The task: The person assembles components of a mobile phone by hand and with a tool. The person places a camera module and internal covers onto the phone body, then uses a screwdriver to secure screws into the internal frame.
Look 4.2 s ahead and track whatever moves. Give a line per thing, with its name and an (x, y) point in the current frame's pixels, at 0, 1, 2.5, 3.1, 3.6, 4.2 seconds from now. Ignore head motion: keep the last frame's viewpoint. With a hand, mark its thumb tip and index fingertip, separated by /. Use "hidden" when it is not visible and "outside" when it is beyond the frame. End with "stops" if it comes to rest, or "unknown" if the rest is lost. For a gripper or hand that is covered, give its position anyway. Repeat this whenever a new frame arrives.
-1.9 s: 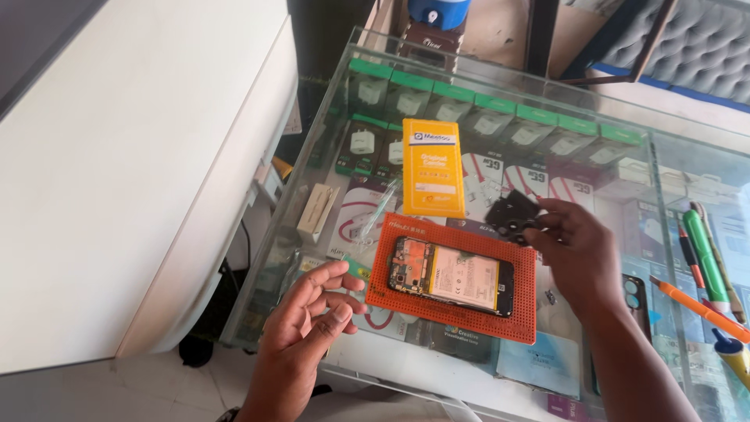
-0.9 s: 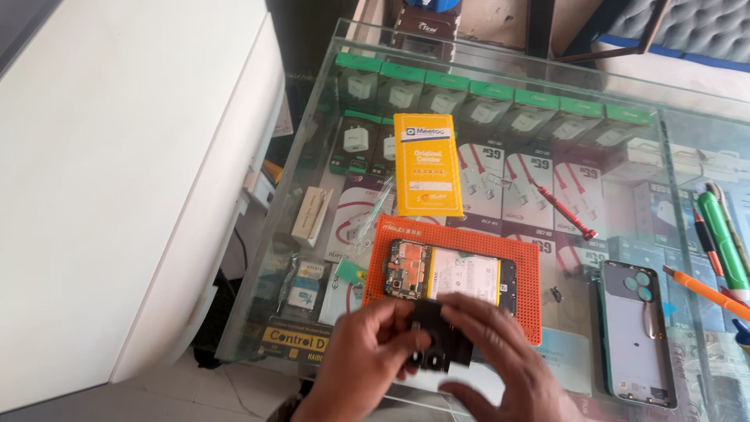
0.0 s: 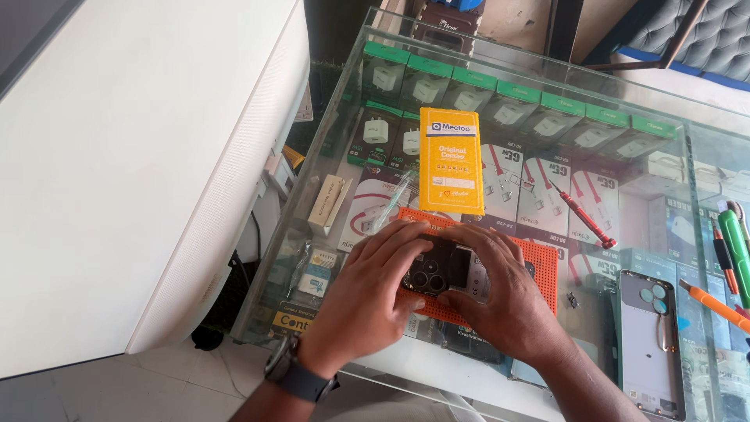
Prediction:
black camera module cover: (435, 267) (432, 264) (435, 260) (549, 228) (546, 242) (546, 242)
left hand: (418, 301)/(424, 247) (413, 289)/(422, 219) (428, 284)/(426, 225) (419, 281)/(420, 221) stops
right hand: (444, 300)/(452, 226) (440, 299)/(444, 223) (460, 304)/(469, 260) (569, 232)/(568, 221) (619, 298)/(623, 271) (622, 371)/(723, 334)

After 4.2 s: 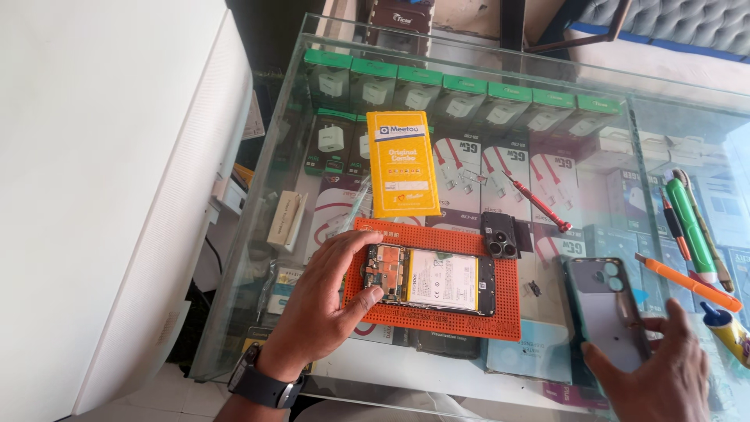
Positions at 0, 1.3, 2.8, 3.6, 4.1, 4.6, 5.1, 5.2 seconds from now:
mint green phone back cover: (607, 319) (384, 357) (295, 249) (301, 256) (305, 252) stops
thin flex cable: (621, 309) hidden (407, 313) (423, 310) (419, 289) (408, 294) (395, 298) (395, 297)
left hand: (377, 290)/(374, 236) (384, 282)/(394, 276) (247, 279)/(258, 263) (254, 280)/(267, 266) stops
right hand: (593, 350)/(681, 303) (461, 360)/(451, 266) (412, 313)/(410, 302) (414, 311)/(418, 304) (428, 288)/(434, 281) (416, 294)/(413, 286) (417, 308)/(397, 296) (418, 306)/(397, 294)

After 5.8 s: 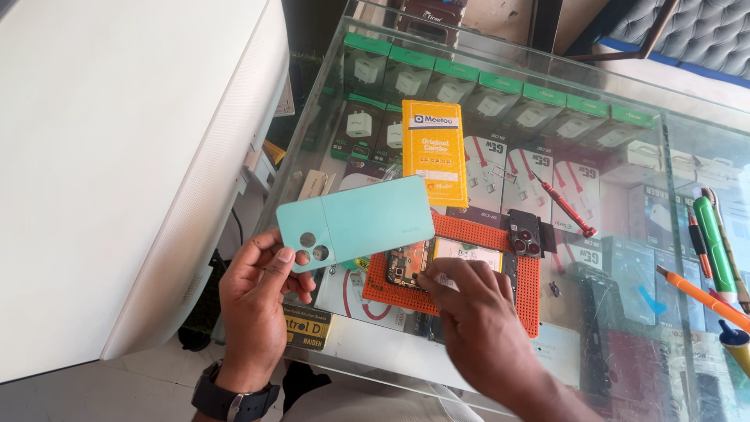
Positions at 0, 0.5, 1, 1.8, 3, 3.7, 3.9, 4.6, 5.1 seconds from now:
right hand: (446, 308)/(421, 282) (452, 294)/(425, 277) (465, 304)/(428, 279) (458, 288)/(427, 284) (457, 296)/(426, 281) (467, 306)/(427, 279) (464, 309)/(426, 275) (460, 315)/(412, 279) (452, 305)/(401, 279)

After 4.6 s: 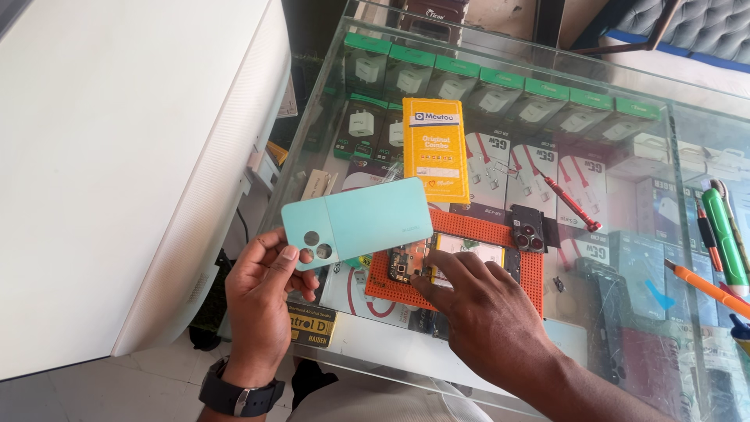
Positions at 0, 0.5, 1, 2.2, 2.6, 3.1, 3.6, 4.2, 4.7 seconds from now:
mint green phone back cover: (357, 223) (357, 223) (372, 223) (456, 255) (457, 254) (451, 247) (451, 250) (452, 257) (453, 256)
thin flex cable: (428, 277) (433, 279) (446, 282) hidden hidden hidden hidden hidden hidden
left hand: (291, 247)/(300, 236) (290, 246)/(300, 235) (296, 249)/(311, 236) (376, 258)/(377, 238) (373, 260)/(376, 240) (368, 258)/(375, 248) (385, 269)/(389, 259) (396, 280)/(394, 247) (398, 277)/(397, 246)
right hand: (461, 312)/(413, 275) (453, 301)/(402, 275) (460, 306)/(457, 289) (455, 306)/(450, 295) (464, 305)/(458, 292) (461, 281)/(459, 276) (462, 284)/(465, 277) (457, 295)/(459, 288) (454, 299)/(452, 286)

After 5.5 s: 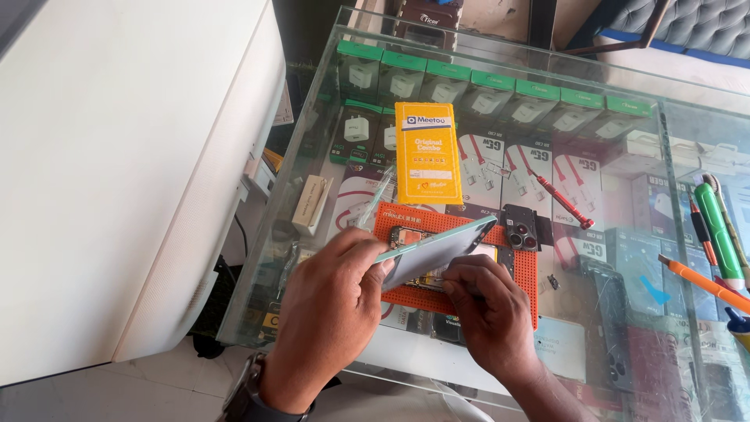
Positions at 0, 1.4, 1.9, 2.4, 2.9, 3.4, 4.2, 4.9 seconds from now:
mint green phone back cover: (431, 252) (358, 244) (426, 277) (482, 324) (456, 304) (449, 332) stops
left hand: (385, 263)/(383, 253) (309, 263)/(310, 235) (342, 293)/(358, 285) (447, 351)/(451, 347) (392, 328)/(379, 267) (370, 313)/(375, 305) (373, 309)/(381, 301) (375, 307)/(383, 300)
right hand: (448, 284)/(448, 277) (438, 284)/(438, 276) (501, 312)/(512, 282) (500, 388)/(498, 315) (471, 351)/(488, 303) (529, 315)/(525, 293) (448, 298)/(449, 289) (443, 304)/(443, 282)

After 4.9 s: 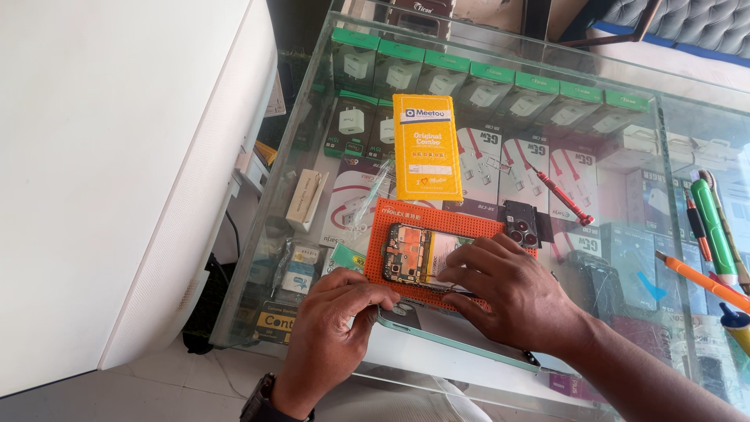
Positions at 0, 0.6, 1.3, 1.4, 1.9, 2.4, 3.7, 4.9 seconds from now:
black camera module cover: (526, 225) (526, 225) (526, 225) (526, 225) (526, 225) (526, 225) (412, 257) (411, 254)
mint green phone back cover: (457, 333) (453, 333) (467, 322) (468, 318) (528, 336) (637, 312) (630, 312) (630, 312)
left hand: (378, 309)/(387, 301) (378, 307)/(386, 302) (388, 293)/(399, 285) (387, 294)/(398, 286) (450, 323)/(456, 303) (384, 272)/(390, 247) (382, 264)/(382, 231) (388, 275)/(395, 253)
right hand: (448, 305)/(448, 283) (449, 297)/(451, 289) (451, 305)/(451, 296) (448, 293)/(453, 286) (593, 361)/(583, 346) (659, 331)/(682, 315) (416, 290)/(409, 241) (416, 291)/(412, 245)

